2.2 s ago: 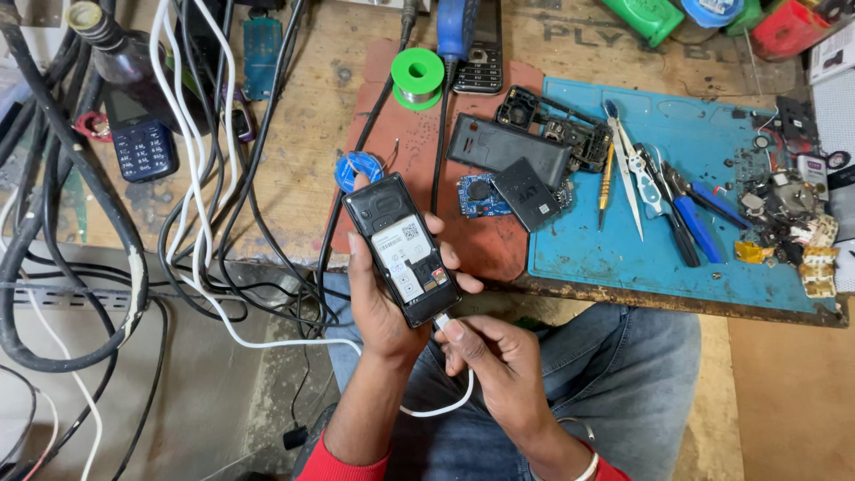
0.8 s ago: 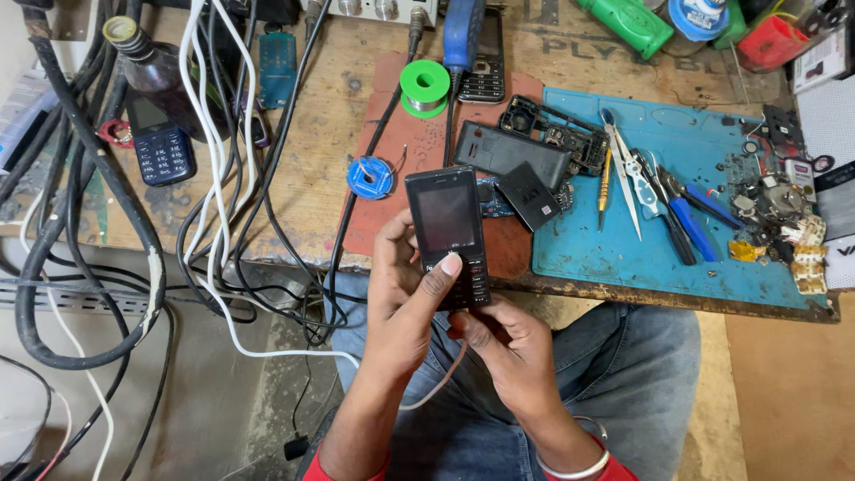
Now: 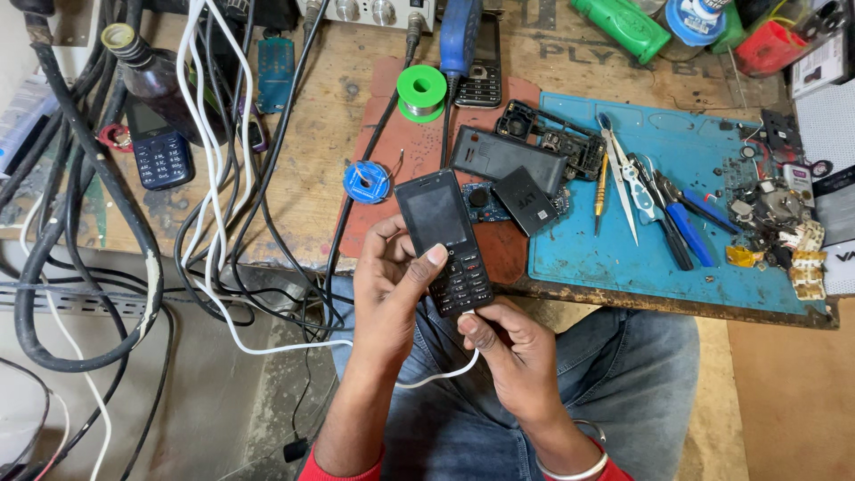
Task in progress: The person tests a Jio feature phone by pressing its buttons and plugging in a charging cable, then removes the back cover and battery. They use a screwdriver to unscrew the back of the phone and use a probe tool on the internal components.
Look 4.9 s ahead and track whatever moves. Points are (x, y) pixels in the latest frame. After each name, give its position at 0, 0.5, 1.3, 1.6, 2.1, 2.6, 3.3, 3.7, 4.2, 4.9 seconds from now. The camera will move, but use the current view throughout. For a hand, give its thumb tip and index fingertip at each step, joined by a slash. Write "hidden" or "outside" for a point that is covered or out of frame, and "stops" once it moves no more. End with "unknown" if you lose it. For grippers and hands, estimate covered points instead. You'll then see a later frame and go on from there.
black Jio feature phone: (445, 243) (446, 242) (447, 243) (448, 242) (447, 243) (446, 241) (449, 244) (449, 243) (441, 243) (492, 244)
white charging cable: (436, 377) (438, 370) (437, 362) (437, 362) (437, 361) (438, 360) (440, 373) (441, 371) (436, 374) (454, 371)
left hand: (437, 253)/(419, 218) (439, 251)/(421, 217) (440, 254)/(422, 219) (440, 254)/(423, 219) (440, 253)/(422, 219) (439, 253)/(424, 219) (443, 258)/(425, 215) (445, 260)/(425, 214) (434, 255)/(417, 213) (375, 245)/(420, 215)
right hand: (465, 324)/(460, 318) (466, 323)/(462, 318) (468, 322)/(462, 320) (468, 322)/(462, 320) (467, 322)/(461, 320) (467, 323)/(461, 321) (469, 321)/(462, 320) (469, 320)/(463, 318) (470, 325)/(464, 318) (504, 335)/(492, 335)

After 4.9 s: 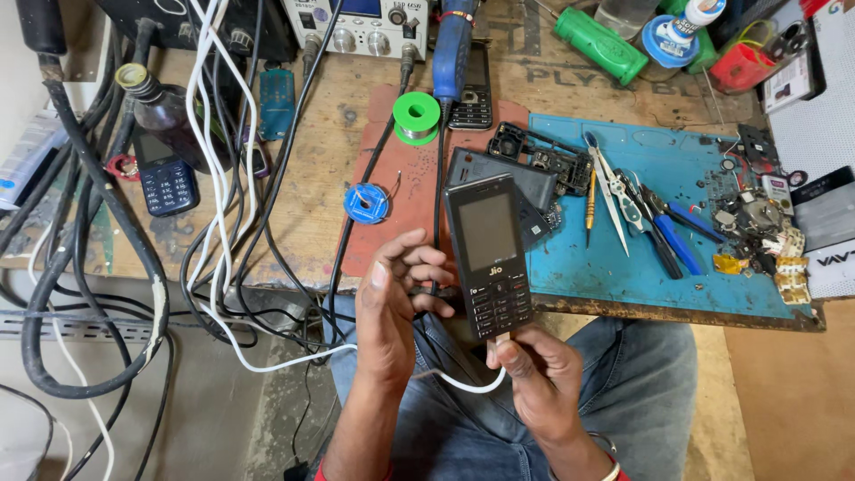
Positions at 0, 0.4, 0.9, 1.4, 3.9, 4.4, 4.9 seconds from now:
black Jio feature phone: (489, 259) (551, 262) (636, 262) (539, 250) (440, 261) stops
white charging cable: (457, 383) (476, 377) (491, 354) (472, 359) (458, 383) stops
left hand: (378, 264)/(419, 234) (383, 257)/(423, 237) (379, 249)/(424, 238) (384, 252)/(427, 240) (442, 276)/(440, 258) stops
right hand: (503, 347)/(492, 347) (540, 356)/(524, 348) (573, 342)/(552, 326) (527, 335)/(513, 329) unknown

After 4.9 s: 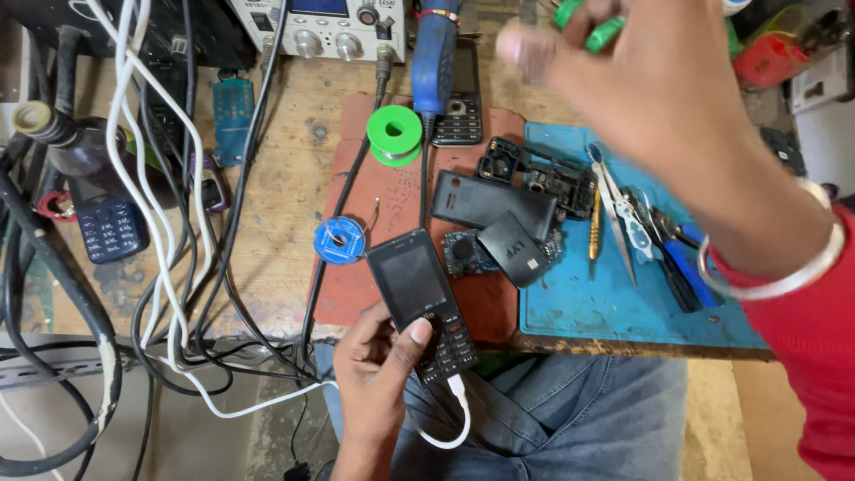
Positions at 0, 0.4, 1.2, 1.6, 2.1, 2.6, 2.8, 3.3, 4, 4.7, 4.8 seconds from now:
black Jio feature phone: (422, 307) (429, 319) (446, 330) (434, 339) (438, 344) stops
white charging cable: (438, 444) (438, 444) (461, 448) (456, 456) (454, 461) (454, 467) stops
left hand: (423, 329)/(419, 302) (426, 345)/(423, 316) (447, 372)/(449, 337) (435, 383)/(433, 350) (440, 391)/(441, 352) (445, 400)/(443, 357) (446, 404)/(444, 361) (443, 402)/(438, 356) (438, 402)/(438, 361) (441, 393)/(439, 352) (440, 390)/(440, 349)
right hand: (508, 60)/outside (513, 436)/(522, 363) (494, 421)/(485, 413) (484, 430)/(477, 428) (488, 434)/(474, 427) (491, 443)/(477, 434) (489, 440)/(475, 434) (492, 450)/(475, 430) (490, 445)/(471, 424) (485, 435)/(471, 432) (484, 438)/(471, 430)

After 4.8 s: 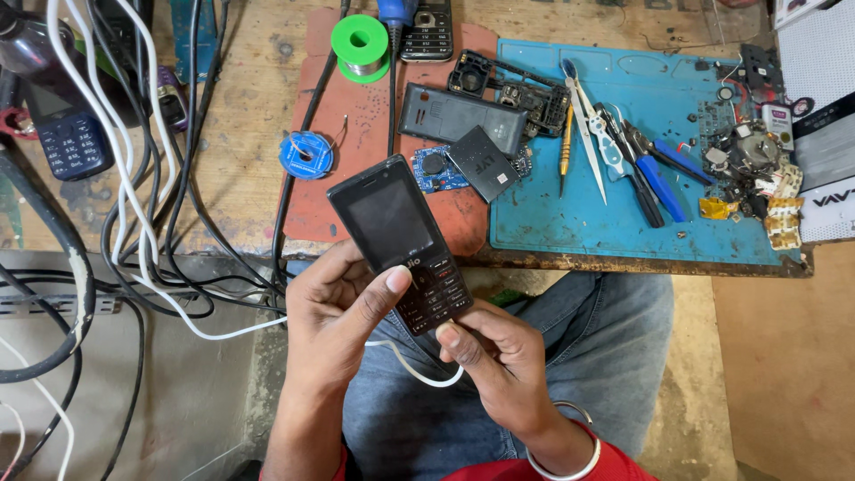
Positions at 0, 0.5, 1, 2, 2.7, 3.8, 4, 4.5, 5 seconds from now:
black Jio feature phone: (401, 246) (384, 247) (670, 265) (386, 263) (385, 262) (372, 253) (374, 253) (313, 275) (341, 266)
white charging cable: (422, 378) (419, 377) (481, 348) (416, 368) (419, 370) (411, 331) (411, 334) (376, 349) (371, 349)
left hand: (398, 278)/(400, 242) (379, 276)/(379, 245) (323, 297)/(366, 241) (394, 282)/(378, 234) (391, 281)/(376, 236) (383, 264)/(345, 213) (378, 263)/(339, 211) (316, 266)/(289, 193) (315, 267)/(352, 191)
right hand: (446, 332)/(436, 330) (441, 336)/(428, 336) (573, 359)/(538, 352) (440, 336)/(427, 331) (442, 337)/(430, 330) (440, 327)/(456, 303) (440, 327)/(456, 304) (380, 345)/(393, 319) (424, 320)/(424, 298)

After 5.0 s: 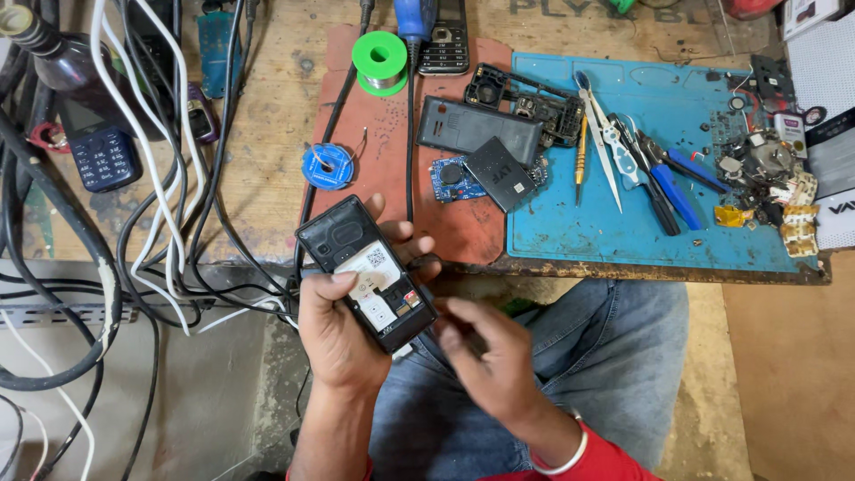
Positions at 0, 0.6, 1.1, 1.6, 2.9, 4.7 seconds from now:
black Jio feature phone: (367, 274) (324, 271) (360, 264) (357, 264) (339, 273) (346, 264)
black LYF battery: (501, 174) (500, 174) (499, 178) (454, 235) (438, 219) (438, 219)
black phone back cover: (480, 131) (480, 131) (480, 131) (480, 131) (360, 239) (392, 241)
left hand: (344, 275)/(377, 201) (305, 274)/(321, 196) (344, 268)/(355, 200) (343, 265)/(361, 200) (317, 248)/(348, 217) (371, 234)/(367, 203)
right hand: (444, 328)/(445, 305) (493, 206)/(526, 171) (490, 206)/(546, 139) (471, 240)/(490, 192) (365, 288)/(379, 230) unknown

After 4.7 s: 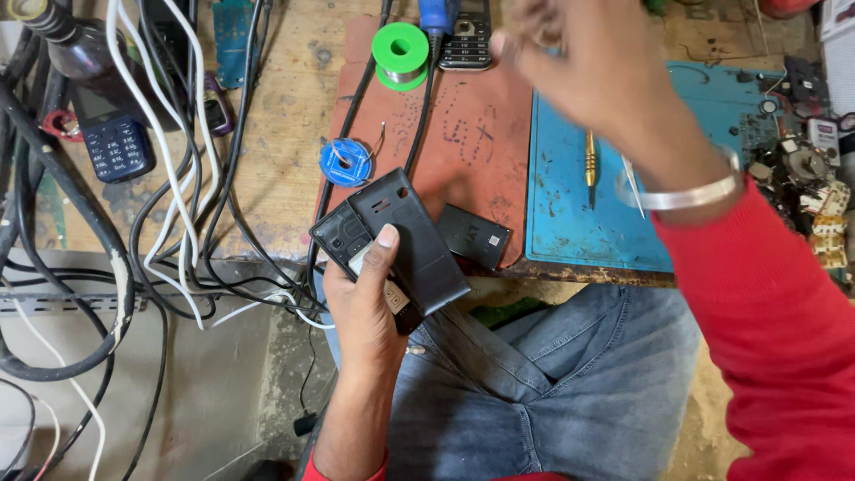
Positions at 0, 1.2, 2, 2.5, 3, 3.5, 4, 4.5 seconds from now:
black Jio feature phone: (363, 265) (376, 263) (380, 266) (420, 256) (477, 219) (475, 216) stops
black LYF battery: (474, 237) (507, 138) (490, 118) stops
black phone back cover: (410, 242) (500, 129) stops
gold precision screwdriver: (590, 160) hidden (553, 153) (572, 143) (599, 134) (611, 155) (603, 169) (570, 173)
left hand: (391, 235)/(386, 203) (303, 241)/(377, 202) (309, 248)/(376, 204) (381, 260)/(372, 195) (466, 245)/(408, 176) (472, 254)/(435, 198) stops

